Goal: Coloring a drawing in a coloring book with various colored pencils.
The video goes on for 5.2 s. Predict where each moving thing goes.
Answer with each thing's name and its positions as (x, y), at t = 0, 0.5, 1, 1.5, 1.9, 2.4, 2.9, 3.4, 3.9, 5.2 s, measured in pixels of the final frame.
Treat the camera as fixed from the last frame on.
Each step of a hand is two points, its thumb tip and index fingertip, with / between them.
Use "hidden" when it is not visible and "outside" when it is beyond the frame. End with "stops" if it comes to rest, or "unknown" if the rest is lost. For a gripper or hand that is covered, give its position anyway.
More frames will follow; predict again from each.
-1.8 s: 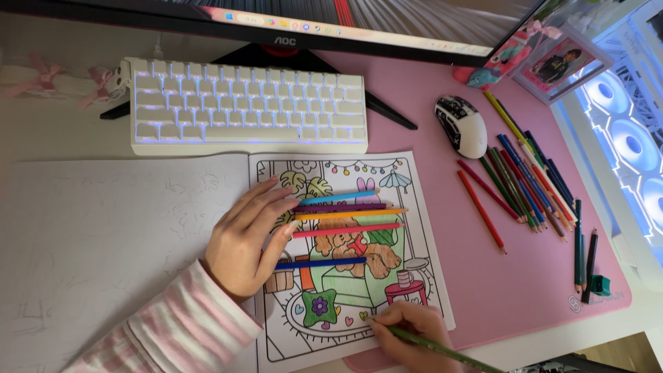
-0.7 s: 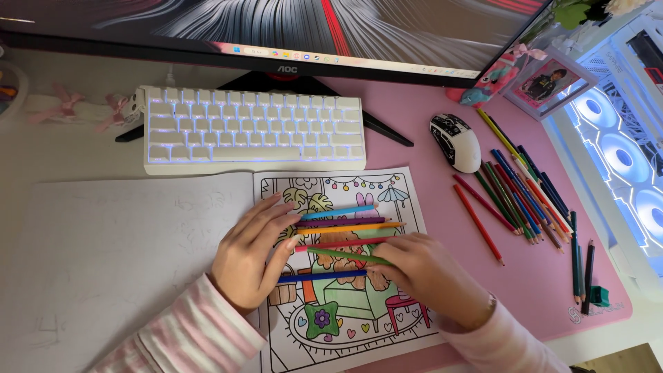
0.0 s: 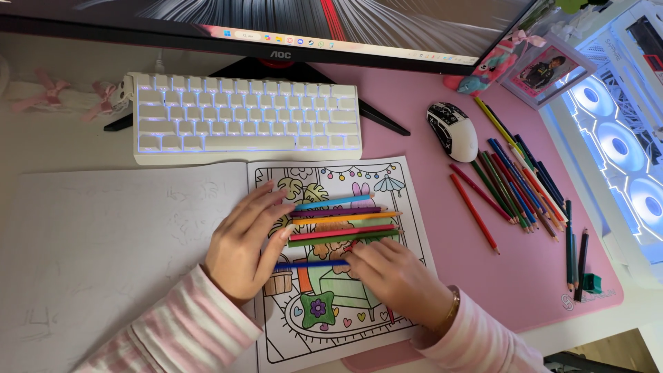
dark blue colored pencil: (319, 264) (462, 283) (457, 297) (452, 298) (455, 304) (455, 305) (456, 308) (457, 314) (455, 309) (463, 322)
right hand: (352, 270)/(348, 257) (422, 309)/(418, 295) (398, 322)/(403, 318) (394, 325)/(405, 320) (394, 325)/(407, 320) (395, 327)/(405, 324) (401, 332)/(397, 321) (402, 330)/(413, 327) (399, 329)/(411, 323) (401, 325)/(415, 327)

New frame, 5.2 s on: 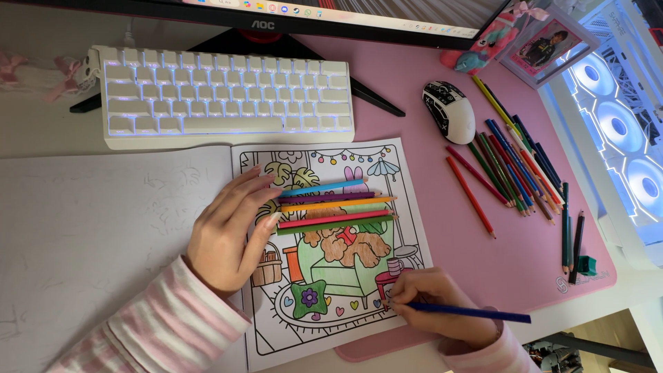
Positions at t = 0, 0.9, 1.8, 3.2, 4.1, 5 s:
dark blue colored pencil: (461, 311) (464, 319) (464, 323) (334, 233) (339, 229) (339, 229)
purple colored pencil: (328, 198) (328, 198) (328, 198) (328, 198) (332, 199) (513, 298)
right hand: (396, 313)/(410, 315) (398, 316)/(408, 322) (396, 319)/(408, 323) (366, 223)/(360, 218) (364, 195)/(360, 198) (467, 253)/(468, 262)

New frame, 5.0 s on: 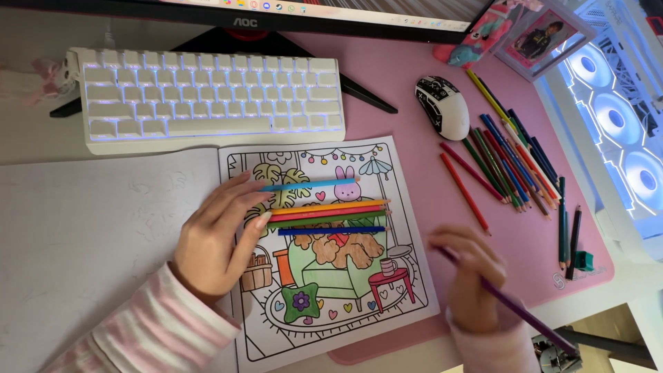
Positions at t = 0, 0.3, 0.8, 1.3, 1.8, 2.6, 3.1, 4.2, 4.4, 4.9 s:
purple colored pencil: (506, 299) (485, 283) (458, 292) (454, 290) (453, 290) (453, 287) (456, 292) (470, 324) (467, 318) (465, 308)
right hand: (461, 254)/(462, 262) (450, 267)/(422, 285) (396, 304)/(401, 303) (391, 299)/(404, 303) (391, 302)/(406, 307) (393, 299)/(405, 303) (391, 304)/(406, 307) (404, 308)/(409, 310) (401, 302)/(408, 307) (401, 298)/(404, 301)

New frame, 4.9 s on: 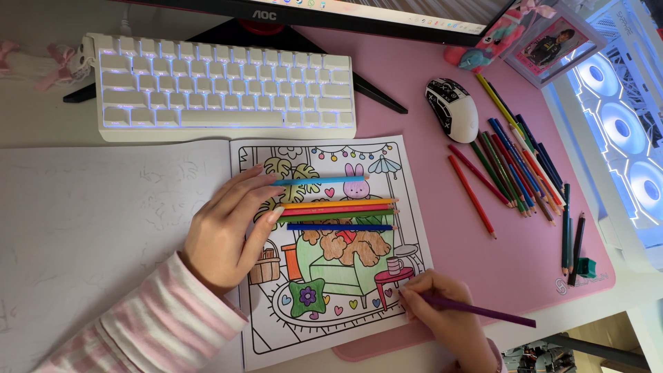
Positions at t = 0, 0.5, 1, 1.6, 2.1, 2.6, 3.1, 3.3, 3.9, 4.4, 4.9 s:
purple colored pencil: (470, 309) (470, 308) (471, 311) (439, 273) (340, 198) (338, 187) stops
yellow-orange colored pencil: (340, 203) (340, 203) (340, 203) (340, 203) (340, 203) (341, 204) (484, 246) (486, 300) (492, 292) stops
right hand: (404, 296)/(408, 300) (403, 296)/(410, 304) (402, 297)/(411, 307) (427, 280)/(428, 283) (355, 201)/(359, 194) (363, 204)/(365, 200) (481, 253)/(458, 269) (452, 279)/(472, 283) (419, 298)/(424, 297) (417, 297)/(424, 301) (419, 298)/(427, 301)

